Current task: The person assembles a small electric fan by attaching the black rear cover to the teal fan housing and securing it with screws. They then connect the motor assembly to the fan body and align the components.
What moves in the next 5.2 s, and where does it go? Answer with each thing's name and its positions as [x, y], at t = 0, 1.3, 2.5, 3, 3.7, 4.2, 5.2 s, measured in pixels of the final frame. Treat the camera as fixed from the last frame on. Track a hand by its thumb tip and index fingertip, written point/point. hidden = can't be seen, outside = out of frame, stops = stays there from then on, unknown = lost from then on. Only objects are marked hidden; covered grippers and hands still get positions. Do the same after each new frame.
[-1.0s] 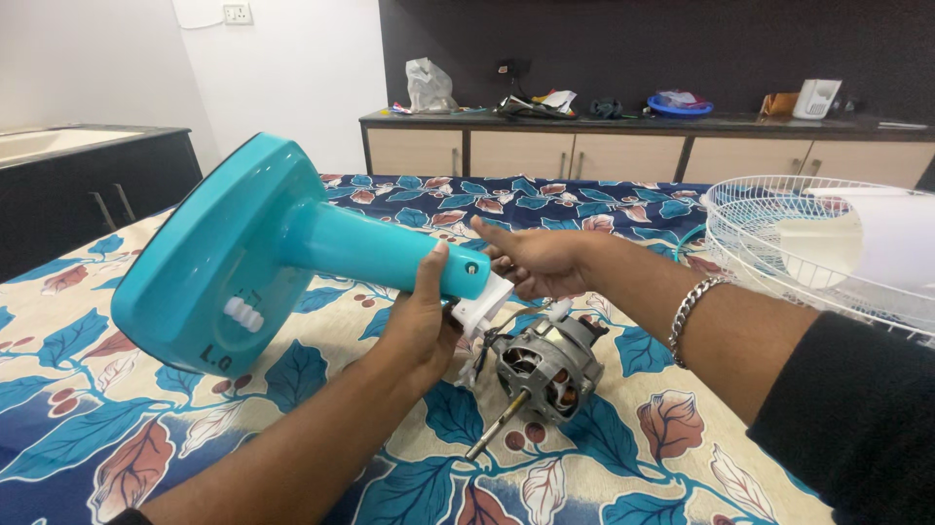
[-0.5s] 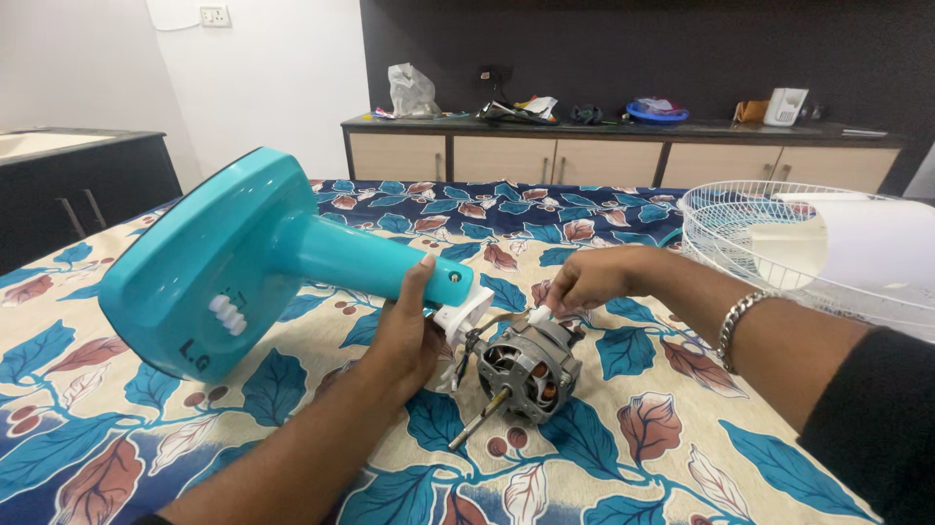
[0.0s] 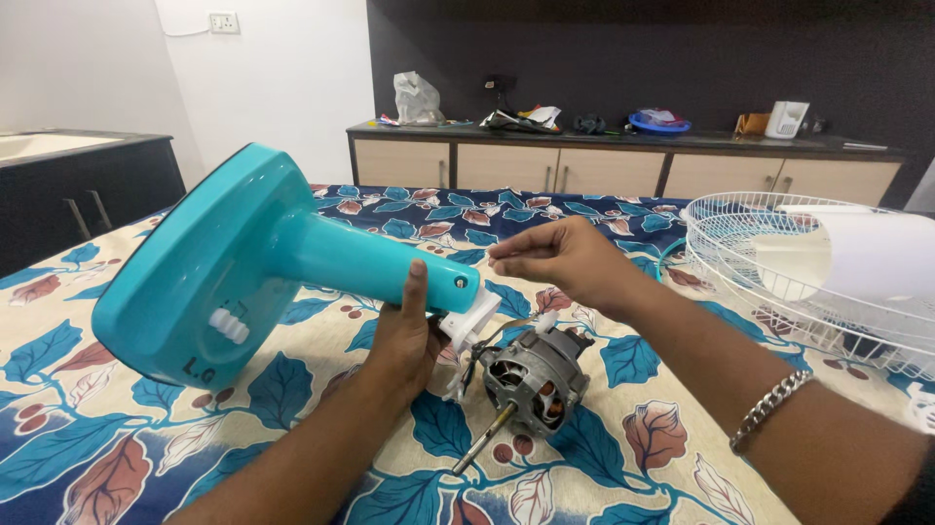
small metal screw: [492, 262] [447, 291] [451, 285] [450, 282] [449, 287] [451, 282] hidden
right hand: [503, 269]/[493, 256] [446, 297]/[458, 288] [445, 300]/[450, 263] [450, 298]/[459, 272] [453, 306]/[443, 281] [450, 307]/[445, 276] [441, 301]/[447, 272]

